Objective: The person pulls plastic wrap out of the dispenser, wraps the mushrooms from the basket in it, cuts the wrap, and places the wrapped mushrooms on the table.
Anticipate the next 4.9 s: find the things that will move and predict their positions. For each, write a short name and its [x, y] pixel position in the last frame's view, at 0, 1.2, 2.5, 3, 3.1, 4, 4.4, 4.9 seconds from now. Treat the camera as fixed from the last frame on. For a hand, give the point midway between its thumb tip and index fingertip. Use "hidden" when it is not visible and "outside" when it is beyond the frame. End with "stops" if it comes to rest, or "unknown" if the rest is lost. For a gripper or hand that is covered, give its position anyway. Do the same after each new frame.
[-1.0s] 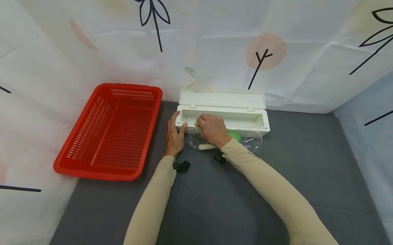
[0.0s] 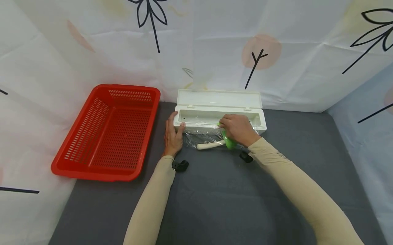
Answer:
small green sliding cutter tab: [220, 125] [242, 126] [257, 126] [260, 126] [260, 126] [262, 126] stops
left hand: [179, 117] [179, 117] [179, 117] [179, 117] [179, 117] [179, 117] [179, 117] [175, 128]
right hand: [218, 126] [242, 126] [258, 125] [261, 126] [261, 126] [264, 127] [265, 125] [261, 133]

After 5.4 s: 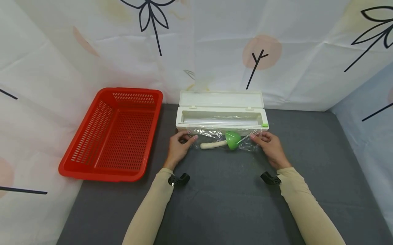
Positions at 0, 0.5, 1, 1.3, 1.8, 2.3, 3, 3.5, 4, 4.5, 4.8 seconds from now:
toy mushroom with green cap and white stem: [223, 143] [225, 143] [226, 150] stops
sheet of clear plastic wrap: [223, 140] [225, 140] [225, 145] [225, 144] [224, 146] [223, 147] [224, 147] stops
left hand: [194, 135] [197, 139] [197, 141] [198, 139] [197, 139] [199, 139] [210, 141] [225, 149] [224, 150] stops
right hand: [253, 136] [253, 137] [252, 143] [250, 140] [251, 142] [249, 142] stops

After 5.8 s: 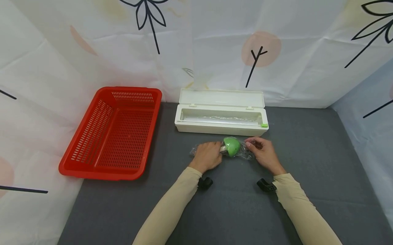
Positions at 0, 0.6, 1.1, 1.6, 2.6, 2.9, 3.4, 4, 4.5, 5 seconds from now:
left hand: [218, 152] [208, 146] [208, 148] [205, 144] [208, 140] [210, 139] [216, 146] stops

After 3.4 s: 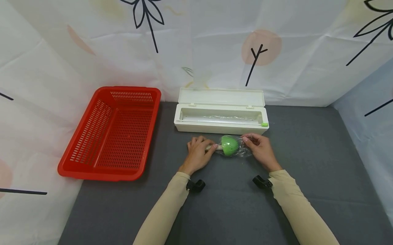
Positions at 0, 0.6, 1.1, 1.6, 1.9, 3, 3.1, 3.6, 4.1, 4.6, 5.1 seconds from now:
toy mushroom with green cap and white stem: [221, 147] [221, 148] [222, 149] [221, 150] [221, 150] [220, 149] [221, 149] [220, 151] [223, 150] [223, 153] [223, 155]
left hand: [216, 146] [216, 148] [216, 148] [216, 149] [216, 149] [215, 147] [215, 146] [218, 154] [218, 155] [224, 161] [225, 161]
right hand: [242, 138] [242, 139] [242, 140] [241, 147] [241, 154] [241, 142] [239, 141] [221, 145] [220, 144] [222, 143] [225, 140]

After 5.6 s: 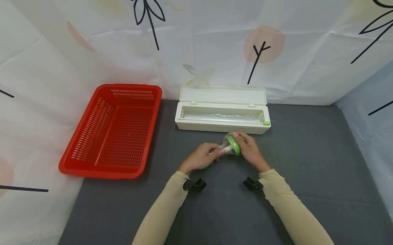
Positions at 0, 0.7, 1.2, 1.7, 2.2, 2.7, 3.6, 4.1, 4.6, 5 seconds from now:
left hand: [223, 155] [223, 150] [227, 151] [229, 148] [216, 143] [213, 147] [226, 159] [225, 155] [220, 154] [220, 154]
right hand: [232, 135] [236, 135] [237, 134] [236, 134] [240, 133] [239, 132] [231, 134] [232, 135] [231, 139] [231, 139]

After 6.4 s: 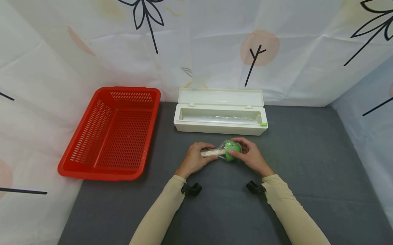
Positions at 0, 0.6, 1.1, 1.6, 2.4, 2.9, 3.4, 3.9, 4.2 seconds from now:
left hand: [216, 154] [214, 152] [208, 151] [207, 151] [212, 153] [218, 154] [221, 155] [216, 155] [216, 155]
right hand: [229, 146] [231, 145] [233, 145] [233, 144] [231, 141] [230, 141] [228, 140] [231, 138] [232, 137]

